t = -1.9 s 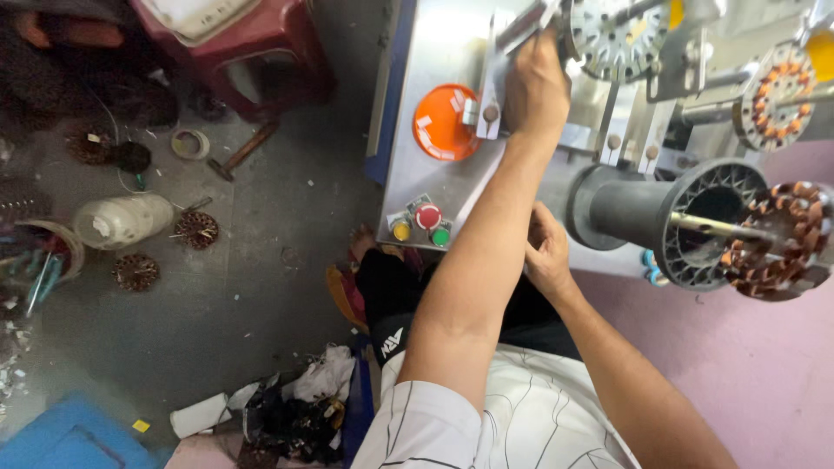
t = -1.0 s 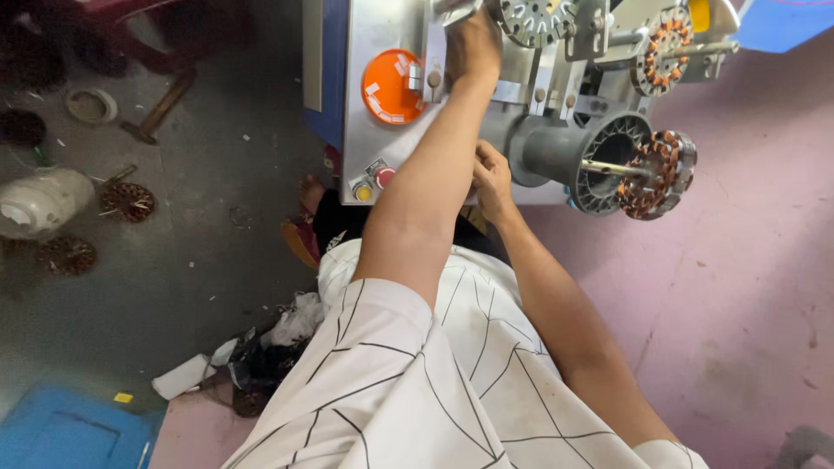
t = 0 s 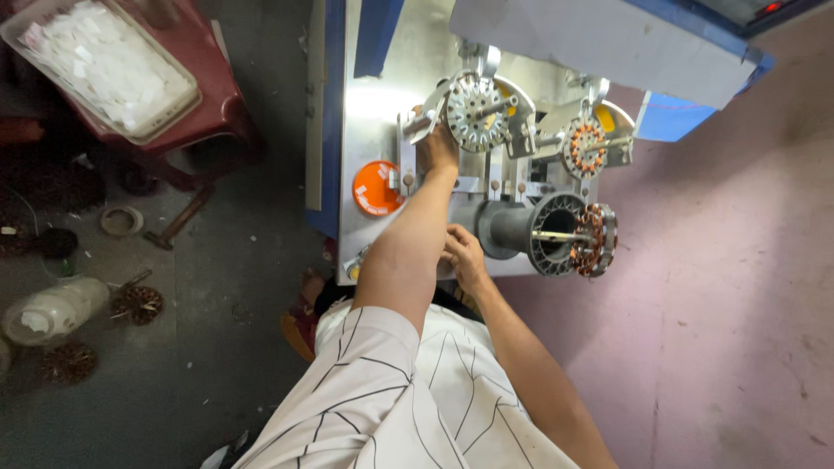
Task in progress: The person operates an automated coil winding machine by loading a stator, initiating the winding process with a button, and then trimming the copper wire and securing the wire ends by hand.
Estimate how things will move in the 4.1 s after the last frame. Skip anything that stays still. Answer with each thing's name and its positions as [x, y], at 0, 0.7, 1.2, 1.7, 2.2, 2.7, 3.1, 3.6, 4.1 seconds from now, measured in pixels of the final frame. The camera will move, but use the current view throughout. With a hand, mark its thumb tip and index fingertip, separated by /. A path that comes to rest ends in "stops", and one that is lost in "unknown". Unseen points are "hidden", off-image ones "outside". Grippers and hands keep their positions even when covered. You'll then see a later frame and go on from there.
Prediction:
left hand: [446, 125]/[440, 123] [440, 126]/[432, 117] [437, 125]/[431, 114] [432, 129]/[430, 119] [439, 139]/[442, 124] [449, 159]/[453, 145] [384, 204]/[386, 200] [447, 184]/[438, 172] [438, 48]/[431, 43]
right hand: [443, 234]/[437, 229] [446, 225]/[440, 230] [445, 222]/[436, 224] [448, 222]/[438, 226] [453, 221]/[439, 222] [453, 219]/[445, 215] [446, 263]/[444, 252] [445, 238]/[445, 229] [448, 169]/[497, 144]

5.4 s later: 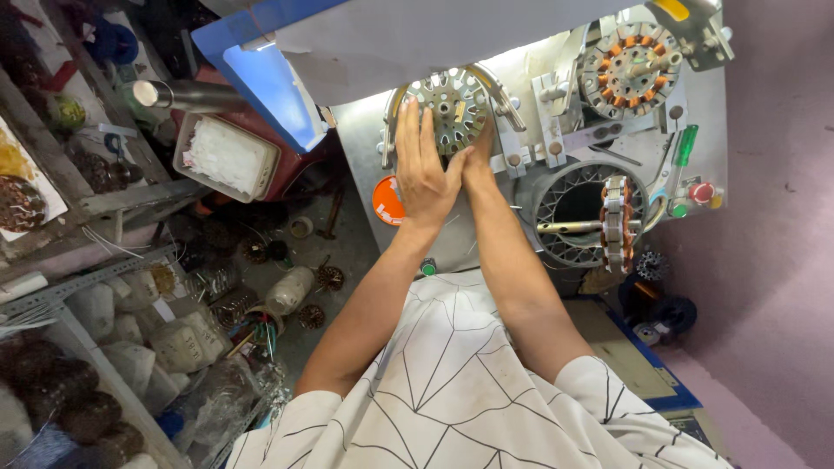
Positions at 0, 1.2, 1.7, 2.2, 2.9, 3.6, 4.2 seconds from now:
left hand: [469, 148]/[426, 107] [470, 159]/[423, 114] [417, 261]/[391, 252] [420, 279]/[419, 266] [412, 266]/[404, 254] [422, 265]/[404, 263] [424, 272]/[404, 255]
right hand: [459, 112]/[456, 102] [449, 169]/[462, 141] [484, 120]/[483, 115] unknown

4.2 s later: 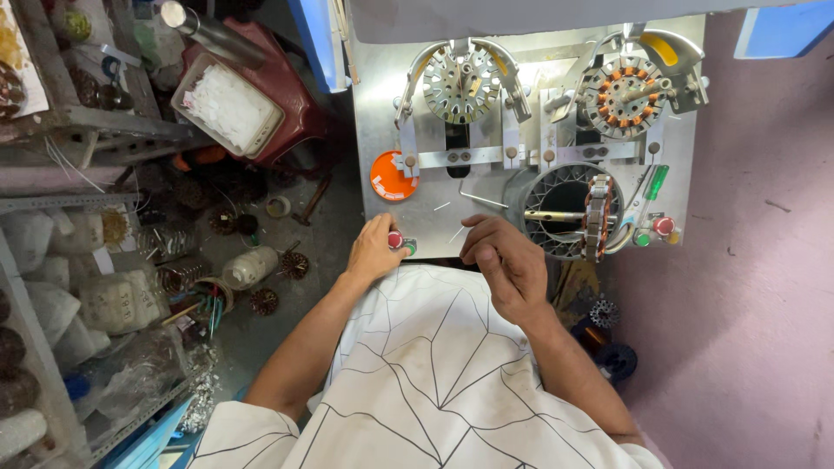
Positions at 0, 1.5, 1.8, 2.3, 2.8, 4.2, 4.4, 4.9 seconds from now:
left hand: [408, 252]/[393, 231] [464, 147]/[475, 146] [482, 210]/[481, 206] [491, 239]/[489, 233] [475, 230]/[477, 228] [454, 230]/[451, 224] [452, 230]/[451, 224] [454, 237]/[451, 229]
right hand: [478, 246]/[471, 258] [472, 228]/[473, 236] [479, 134]/[472, 137] [486, 110]/[488, 110] [518, 83]/[517, 87] [502, 56]/[506, 57] [515, 100]/[516, 100] [496, 92]/[498, 93]

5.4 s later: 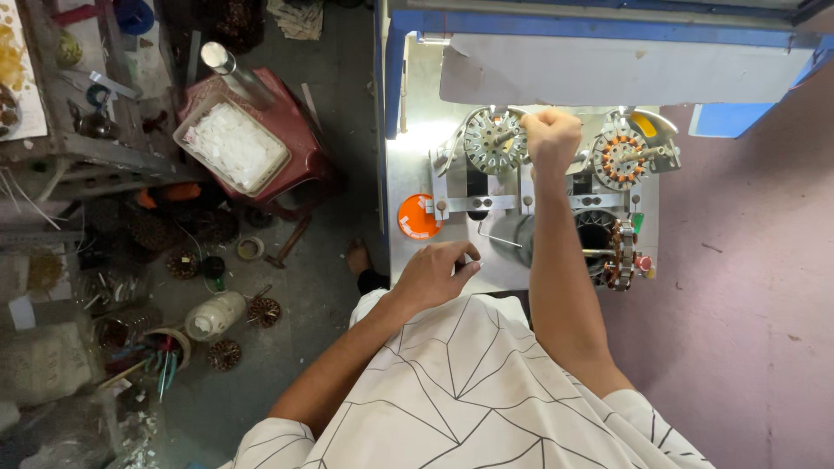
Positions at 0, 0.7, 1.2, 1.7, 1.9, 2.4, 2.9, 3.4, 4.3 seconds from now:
short white wire sleeve: hidden hidden [491, 226] [491, 205] hidden hidden hidden hidden hidden
left hand: [475, 265]/[469, 258] [480, 247]/[476, 247] [489, 205]/[488, 208] [486, 179]/[483, 169] [480, 176]/[479, 168] [481, 173]/[478, 169] [480, 173]/[479, 171] [483, 166]/[485, 163] [491, 236]/[491, 226]
right hand: [531, 119]/[530, 133] [491, 244]/[493, 240] [494, 250]/[501, 237] [491, 214]/[495, 208] [488, 217]/[491, 208] [490, 210]/[484, 210] [495, 214]/[493, 215] [487, 210]/[482, 212] [612, 419]/[604, 389]

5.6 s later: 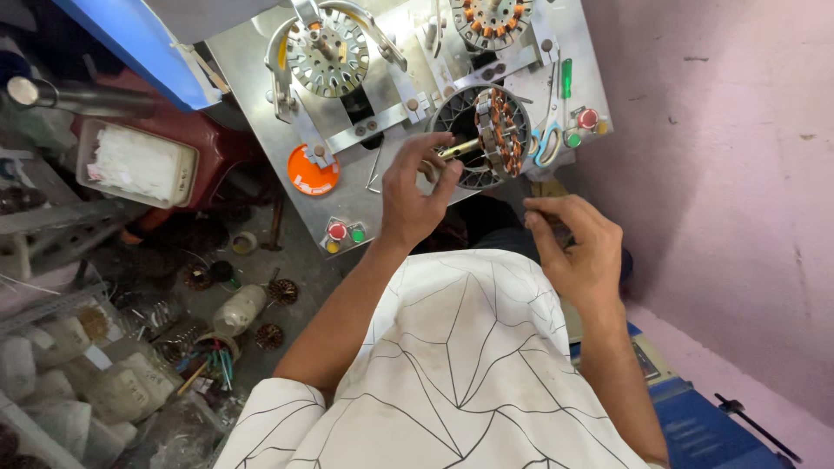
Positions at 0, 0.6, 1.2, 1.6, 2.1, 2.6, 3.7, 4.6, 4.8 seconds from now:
copper-wound stator with steel shaft: [499, 133] [508, 150] [519, 136] [519, 136] [519, 136] [524, 152] [505, 161] stops
left hand: [457, 168]/[446, 145] [492, 179]/[484, 160] [517, 166]/[526, 152] [522, 170]/[527, 158] [518, 177]/[517, 169] [496, 166]/[494, 161] [486, 175]/[485, 171] stops
right hand: [531, 215]/[531, 202] [536, 155]/[541, 131] [527, 173]/[532, 158] [528, 178]/[535, 166] [529, 176]/[532, 166] [545, 166]/[553, 165] [536, 169]/[534, 163] [533, 171]/[535, 153] [529, 168]/[529, 165]

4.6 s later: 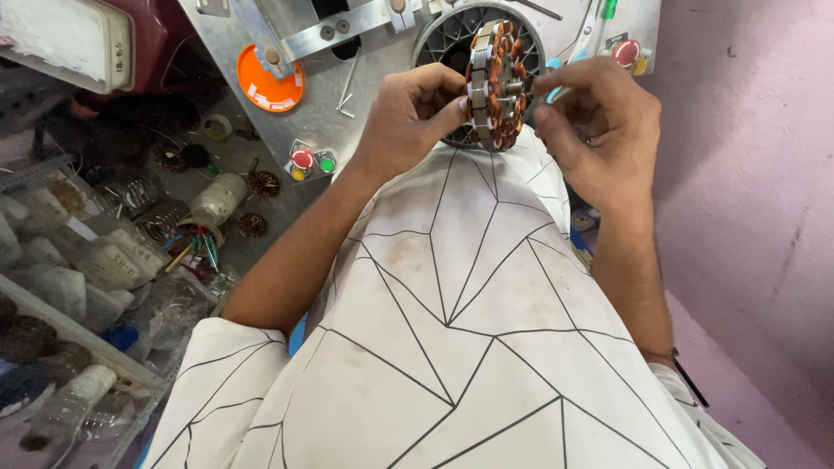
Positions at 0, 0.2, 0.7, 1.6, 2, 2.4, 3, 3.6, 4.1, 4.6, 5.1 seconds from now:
copper-wound stator with steel shaft: [496, 86] [495, 85] [501, 83] [500, 78] [500, 75] [508, 79] [513, 81] [514, 82] [515, 75] [504, 70] [500, 56]
left hand: [470, 103]/[475, 95] [470, 102]/[475, 94] [443, 91]/[439, 93] [470, 99]/[466, 88] [473, 105]/[469, 93] [482, 121]/[476, 106] [489, 118]/[485, 96] [468, 118]/[467, 103] [398, 87]/[395, 74] [477, 120]/[466, 97] [464, 102]/[458, 93]
right hand: [534, 107]/[541, 81] [531, 100]/[530, 97] [523, 107]/[531, 69] [512, 113]/[522, 81] [495, 141]/[520, 95] [504, 144]/[521, 111] [505, 146]/[522, 113] [502, 145]/[536, 81] [492, 142]/[523, 58] [522, 114]/[527, 81] [495, 119]/[536, 59]

